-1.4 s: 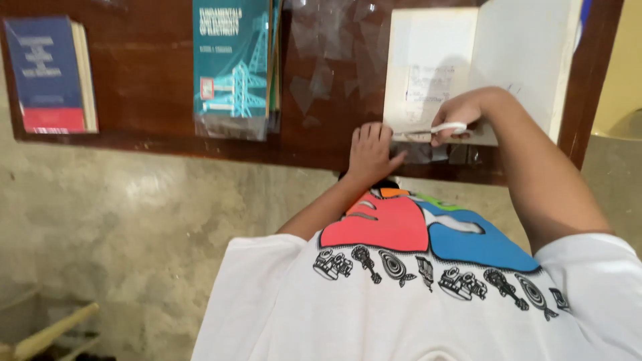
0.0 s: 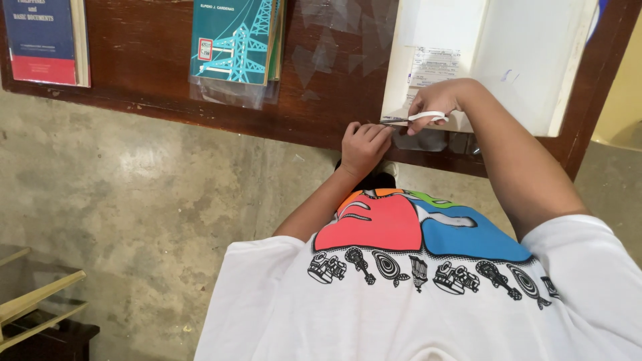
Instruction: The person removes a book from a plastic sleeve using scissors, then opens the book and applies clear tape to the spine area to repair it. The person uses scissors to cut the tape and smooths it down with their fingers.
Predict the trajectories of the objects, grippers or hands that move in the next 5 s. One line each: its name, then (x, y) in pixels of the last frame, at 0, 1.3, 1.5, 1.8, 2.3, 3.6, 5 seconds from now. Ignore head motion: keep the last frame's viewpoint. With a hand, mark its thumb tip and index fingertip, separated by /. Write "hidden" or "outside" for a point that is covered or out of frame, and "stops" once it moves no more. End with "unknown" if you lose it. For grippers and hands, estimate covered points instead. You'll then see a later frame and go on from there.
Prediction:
white-handled scissors: (413, 118) (394, 114) (394, 94) (382, 64) (352, 54) (305, 24) (305, 24)
open book with white pages: (480, 55) (480, 55) (480, 55) (480, 55) (480, 55) (426, 45) (440, 37)
left hand: (390, 131)/(392, 127) (362, 121)/(362, 124) (349, 104)/(344, 104) (344, 82)/(335, 82) (355, 84)/(362, 68) (438, 81)/(445, 18) (362, 127)/(361, 106)
right hand: (414, 136)/(414, 129) (407, 94)/(412, 104) (420, 83)/(414, 83) (385, 74)/(381, 55) (374, 70)/(374, 44) (496, 89)/(493, 88) (463, 53)/(464, 31)

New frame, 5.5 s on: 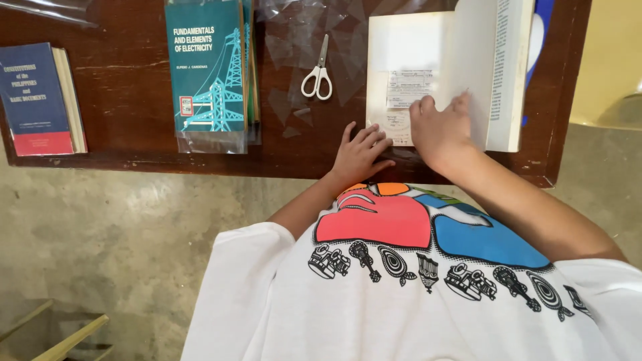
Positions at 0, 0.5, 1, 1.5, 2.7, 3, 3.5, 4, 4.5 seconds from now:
piece of clear tape: hidden (402, 127) (407, 129) hidden (376, 120) (377, 120) (378, 109) hidden hidden
left hand: (396, 162)/(390, 141) (391, 156)/(375, 116) (380, 140)/(373, 138) (380, 137)/(383, 129) (422, 164)/(406, 132) (421, 163)/(402, 137) (424, 162)/(403, 133) (406, 146)/(405, 118) (393, 88)/(383, 56)
right hand: (429, 130)/(424, 104) (413, 145)/(407, 125) (406, 133)/(407, 118) (407, 139)/(421, 107) (378, 130)/(382, 122) (375, 124)/(385, 114) (377, 114)/(405, 107) (410, 96)/(424, 96) (494, 127)/(523, 80)

